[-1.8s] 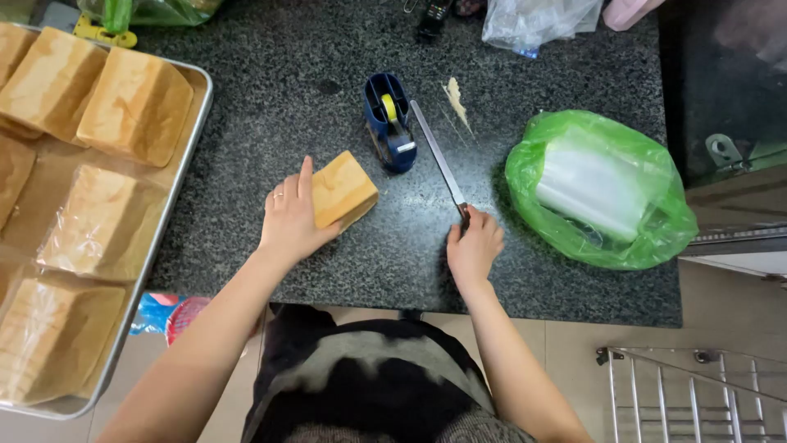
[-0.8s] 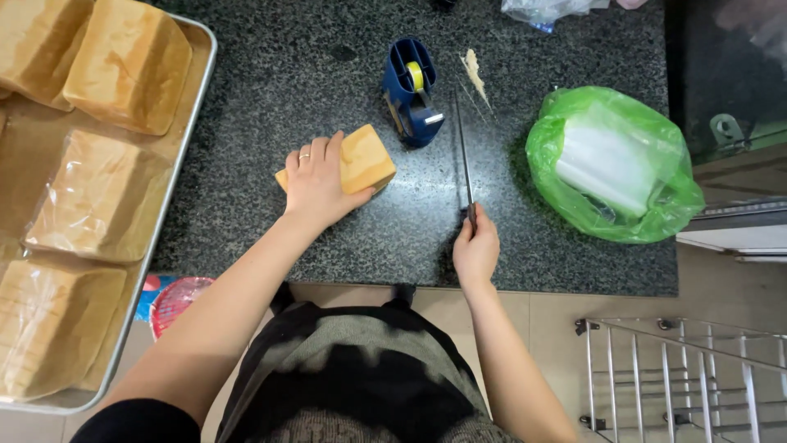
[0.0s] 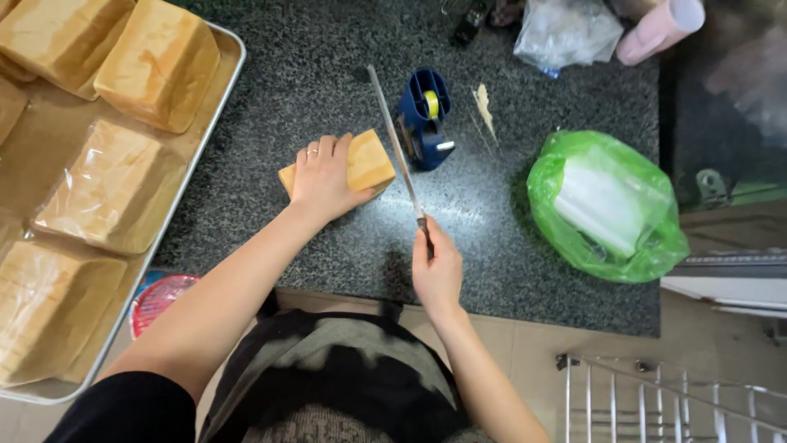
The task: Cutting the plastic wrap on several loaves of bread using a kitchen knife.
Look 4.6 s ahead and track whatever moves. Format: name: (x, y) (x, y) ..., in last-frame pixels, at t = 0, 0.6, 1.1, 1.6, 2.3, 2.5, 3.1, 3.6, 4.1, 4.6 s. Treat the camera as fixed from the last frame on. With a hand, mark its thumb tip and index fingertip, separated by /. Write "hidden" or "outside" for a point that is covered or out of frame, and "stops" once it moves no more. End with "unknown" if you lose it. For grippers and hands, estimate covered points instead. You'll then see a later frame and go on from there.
long bread knife with dark wooden handle: (402, 164) (385, 191) (393, 205) (386, 190) (378, 177) (390, 200) (361, 145) (385, 193) (383, 192) (359, 150)
right hand: (418, 235)/(422, 218) (408, 251)/(410, 234) (416, 263)/(417, 246) (409, 250)/(413, 234) (402, 237)/(406, 221) (415, 261)/(417, 244) (388, 204)/(391, 192) (406, 248)/(410, 232) (404, 247)/(410, 231) (385, 209)/(390, 194)

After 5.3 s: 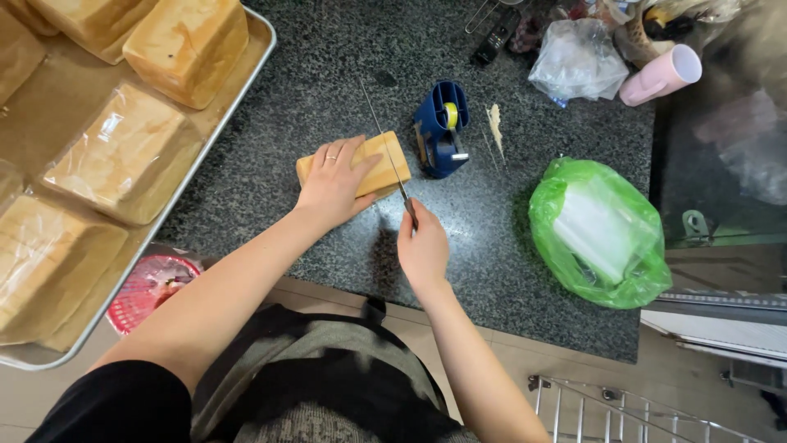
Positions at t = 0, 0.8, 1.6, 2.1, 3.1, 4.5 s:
long bread knife with dark wooden handle: (390, 158) (390, 153) (389, 156) (390, 163) (410, 208) (392, 164)
left hand: (375, 200)/(369, 145) (369, 196)/(378, 160) stops
right hand: (408, 217)/(411, 202) (406, 212)/(411, 198) (407, 220)/(410, 206) (408, 222)/(409, 209) (421, 260)/(424, 242) (399, 207)/(404, 186)

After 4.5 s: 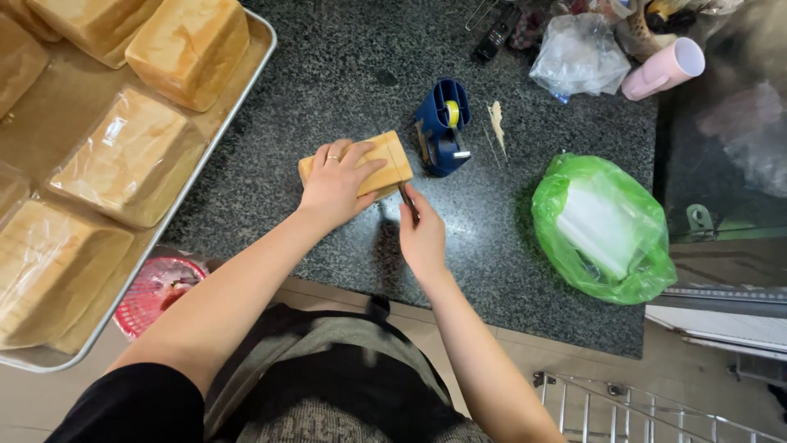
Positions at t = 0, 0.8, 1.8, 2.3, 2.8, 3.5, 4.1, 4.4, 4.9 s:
long bread knife with dark wooden handle: (393, 164) (395, 168) (415, 220) (401, 177) (412, 216) (416, 231) (412, 217) (410, 214) (410, 209)
left hand: (373, 196)/(379, 166) (366, 194)/(376, 163) (358, 201)/(368, 174) stops
right hand: (402, 207)/(406, 186) (407, 218)/(412, 198) (427, 273)/(430, 246) (409, 216)/(417, 196) (421, 262)/(432, 247) (434, 276)/(434, 273) (427, 259)/(426, 250) (424, 252)/(422, 238) (421, 248)/(421, 236)

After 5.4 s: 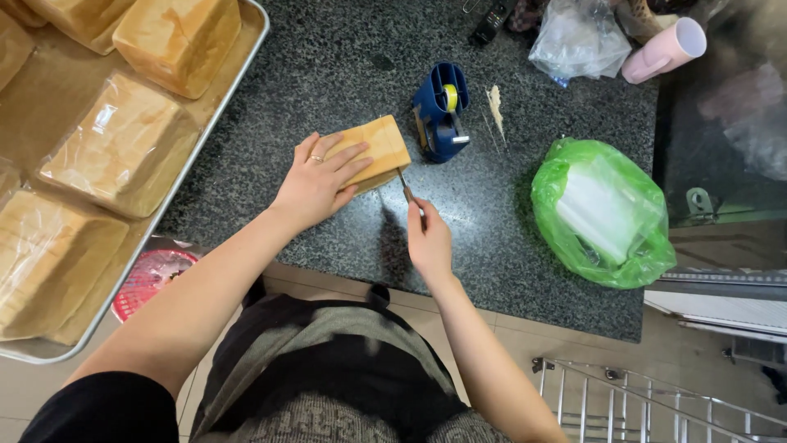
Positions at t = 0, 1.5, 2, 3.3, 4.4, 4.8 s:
long bread knife with dark wooden handle: (400, 174) (400, 172) (399, 175) (399, 175) (403, 174) (411, 199)
left hand: (353, 188)/(371, 158) (352, 188)/(370, 158) (373, 275)/(387, 285) (367, 206)/(375, 200) (363, 183)/(379, 155) (363, 182)/(377, 156)
right hand: (411, 205)/(411, 201) (407, 196)/(406, 189) (409, 219)/(402, 205) (417, 205)/(424, 192) (415, 208)/(413, 189) (424, 243)/(424, 225)

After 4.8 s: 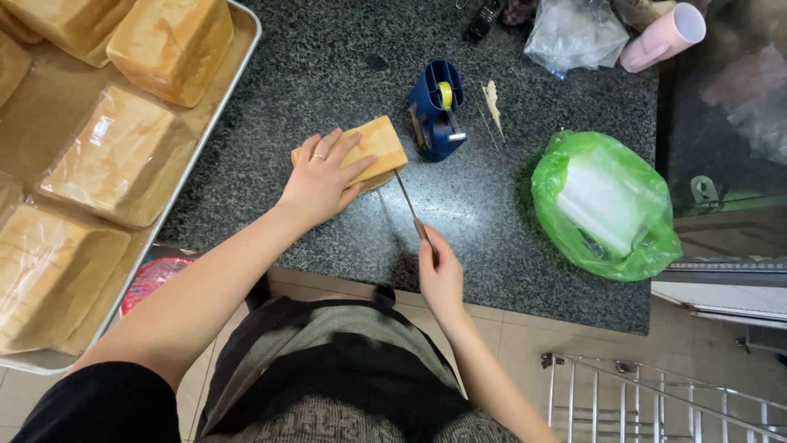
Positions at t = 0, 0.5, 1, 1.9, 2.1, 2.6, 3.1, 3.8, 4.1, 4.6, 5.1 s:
long bread knife with dark wooden handle: (407, 199) (406, 196) (397, 172) (402, 187) (412, 214) (403, 189) (397, 175) (395, 174) (408, 206) (395, 174) (404, 202)
right hand: (424, 243)/(423, 225) (421, 238)/(420, 221) (405, 199)/(405, 186) (413, 225)/(415, 215) (426, 258)/(424, 243) (414, 227)/(414, 213) (408, 211)/(408, 197) (409, 211)/(408, 197) (424, 251)/(422, 237) (409, 211)/(409, 196) (418, 243)/(418, 229)

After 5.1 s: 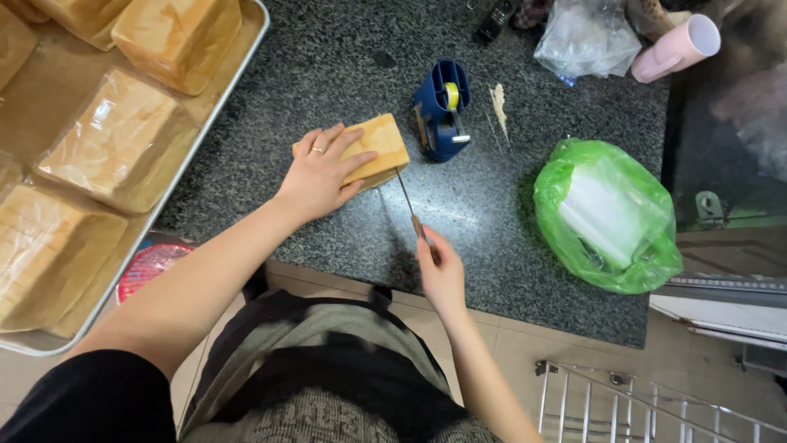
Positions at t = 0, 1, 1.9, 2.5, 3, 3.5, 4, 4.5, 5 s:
long bread knife with dark wooden handle: (408, 201) (401, 172) (407, 193) (401, 173) (407, 194) (412, 210) (399, 174) (407, 197) (410, 209)
right hand: (420, 243)/(420, 229) (411, 204)/(411, 190) (420, 235)/(421, 222) (413, 212)/(414, 198) (418, 236)/(420, 223) (428, 253)/(428, 241) (410, 213)/(412, 199) (419, 239)/(420, 228) (423, 256)/(424, 240)

